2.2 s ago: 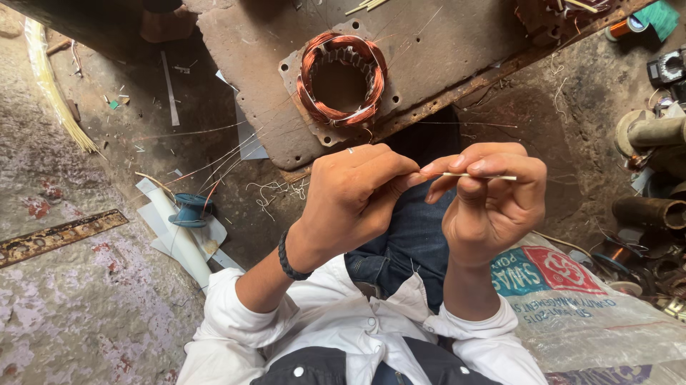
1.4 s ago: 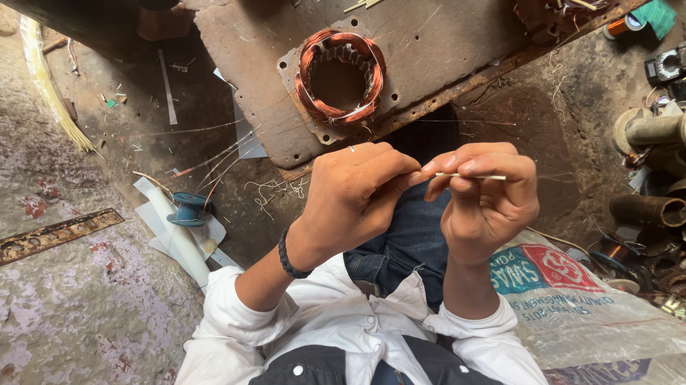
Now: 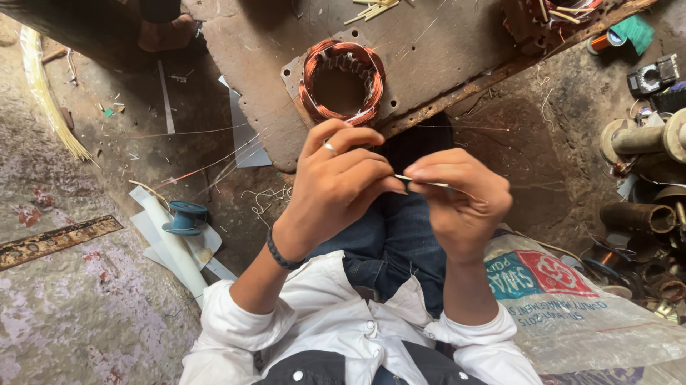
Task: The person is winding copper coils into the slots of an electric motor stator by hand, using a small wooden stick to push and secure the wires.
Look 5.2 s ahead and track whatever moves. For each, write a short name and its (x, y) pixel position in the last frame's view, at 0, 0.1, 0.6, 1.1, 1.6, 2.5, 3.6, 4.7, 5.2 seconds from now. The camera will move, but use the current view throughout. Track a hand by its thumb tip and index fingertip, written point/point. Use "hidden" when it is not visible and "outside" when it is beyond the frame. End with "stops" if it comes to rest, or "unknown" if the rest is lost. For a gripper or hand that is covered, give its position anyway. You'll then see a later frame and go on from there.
thin cream insulating sleeve: (422, 181) (416, 180) (402, 179) (403, 175) (403, 178) (396, 183) (381, 139) (379, 132) (375, 133)
left hand: (408, 186)/(392, 167) (412, 192)/(399, 150) (4, 70)/(30, 62) (121, 108)/(152, 106) (36, 160)/(73, 124) (397, 243)/(389, 221) (421, 252)/(420, 235) (385, 166)/(396, 143) (396, 159)/(389, 142)
right hand: (414, 175)/(418, 173) (413, 171)/(413, 170) (396, 171)/(404, 171) (396, 169)/(401, 167) (391, 175)/(401, 169) (388, 176)/(395, 172) (377, 160)/(407, 122) (388, 155)/(395, 155) (426, 118)/(429, 106)

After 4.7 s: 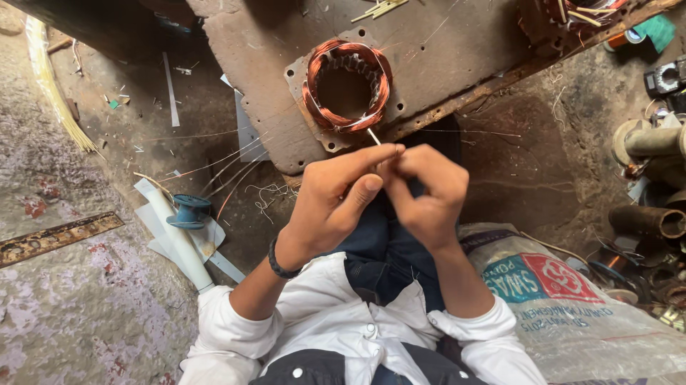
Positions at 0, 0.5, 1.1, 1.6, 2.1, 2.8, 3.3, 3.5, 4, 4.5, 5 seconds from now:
copper-wound motor stator: (346, 88) (346, 88) (346, 88) (346, 88) (346, 88) (322, 72) (330, 89) stops
thin cream insulating sleeve: (375, 139) (372, 140) (311, 148) stops
thin cream insulating sleeve: hidden hidden hidden hidden hidden hidden hidden (371, 16) (362, 26) (459, 131) (511, 209)
left hand: (379, 177)/(391, 152) (391, 168)/(384, 151) (327, 177)/(281, 107) (367, 65)/outside outside (255, 140)/(232, 91) (362, 207)/(365, 185) (374, 191)/(386, 170) (366, 191)/(388, 168) (412, 199)/(416, 187) (437, 198)/(446, 193)
right hand: (384, 164)/(391, 164) (422, 126)/(426, 114) (391, 142)/(402, 111) (403, 75)/(395, 78) (479, 56)/(479, 30) (375, 124)/(367, 45) (391, 10)/(387, 5) (386, 5)/outside (377, 29)/(378, 31) (455, 131)/(462, 116) (509, 195)/(511, 200)

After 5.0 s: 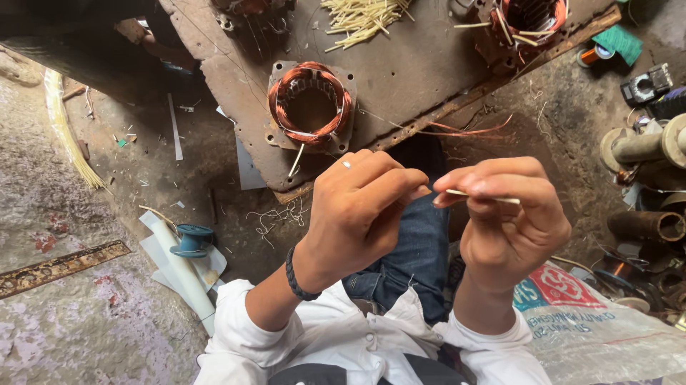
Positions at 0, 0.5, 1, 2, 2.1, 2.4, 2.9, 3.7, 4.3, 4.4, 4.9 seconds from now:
thin cream insulating sleeve: (482, 197) (481, 185) (489, 184) (446, 180) (426, 183) (421, 181) (406, 203) (319, 159) stops
left hand: (412, 191)/(418, 184) (407, 198)/(421, 189) (413, 196)/(423, 188) (397, 187)/(385, 166) (392, 186)/(380, 175) (394, 201)/(378, 173) (402, 219)/(395, 184) (246, 186)/(239, 142) (329, 138)/(356, 94) (350, 131)/(367, 105) (63, 131)/(76, 106)
right hand: (478, 183)/(480, 188) (474, 178)/(479, 178) (479, 177)/(487, 179) (441, 177)/(443, 174) (427, 179)/(426, 177) (423, 177)/(421, 174) (400, 193)/(404, 189) (338, 153)/(364, 62) (351, 125)/(362, 113) (368, 123)/(370, 119) (519, 163)/(522, 166)

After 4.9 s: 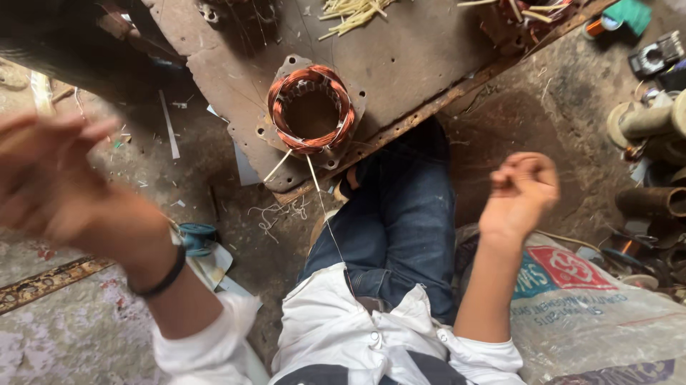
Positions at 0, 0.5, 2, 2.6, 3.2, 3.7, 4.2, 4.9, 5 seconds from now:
left hand: (40, 149)/(53, 121) (340, 202)/(339, 180) (358, 158)/(360, 151) (365, 165)/(367, 158) (351, 170)/(355, 162) (346, 174)/(355, 162) (350, 173)/(355, 163) (343, 183)/(353, 172) (347, 174)/(358, 164)
right hand: (521, 158)/(525, 161) (369, 177)/(367, 162) (405, 149)/(394, 155) (367, 180)/(384, 155) (371, 164)/(374, 160) (377, 162)/(380, 162) (373, 167)/(376, 163) (380, 172)/(385, 177) (372, 173)/(377, 176)

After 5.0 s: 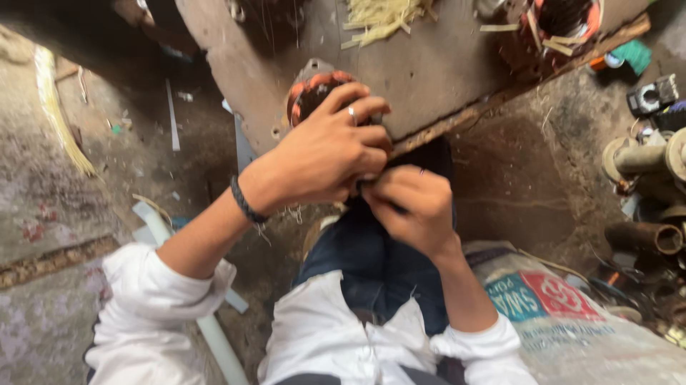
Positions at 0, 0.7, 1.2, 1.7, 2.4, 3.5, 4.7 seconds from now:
left hand: (355, 176)/(367, 167) (349, 184)/(368, 170) (348, 184)/(364, 171) (363, 186)/(366, 164) (358, 173)/(364, 166) (355, 175)/(358, 164) (303, 190)/(302, 166)
right hand: (381, 176)/(386, 180) (387, 180)/(387, 180) (378, 183)/(385, 183) (528, 141)/(526, 137) (381, 174)/(382, 170) (374, 184)/(377, 183) (387, 169)/(387, 148)

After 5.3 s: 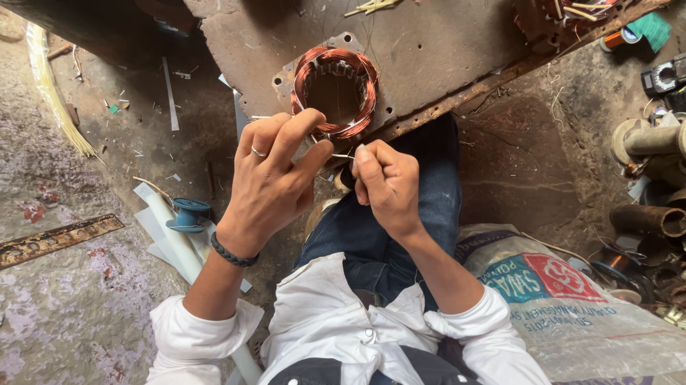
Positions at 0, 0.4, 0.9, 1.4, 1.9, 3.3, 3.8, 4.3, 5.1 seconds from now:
thin cream insulating sleeve: (330, 151) (331, 148) (351, 140) (351, 144) (361, 125) stops
thin cream insulating sleeve: hidden hidden hidden hidden hidden hidden hidden (395, 7) (475, 140)
left hand: (308, 170)/(325, 147) (332, 167)/(344, 147) (349, 144)/(346, 129) (349, 144)/(350, 124) (350, 137)/(347, 128) (289, 178)/(286, 168) (289, 234)/(305, 222) (399, 226)/(409, 223) (379, 177)/(382, 173)
right hand: (363, 150)/(358, 176) (352, 163)/(345, 142) (361, 139)/(367, 134) (361, 139)/(364, 126) (372, 116)/(381, 108) outside unknown

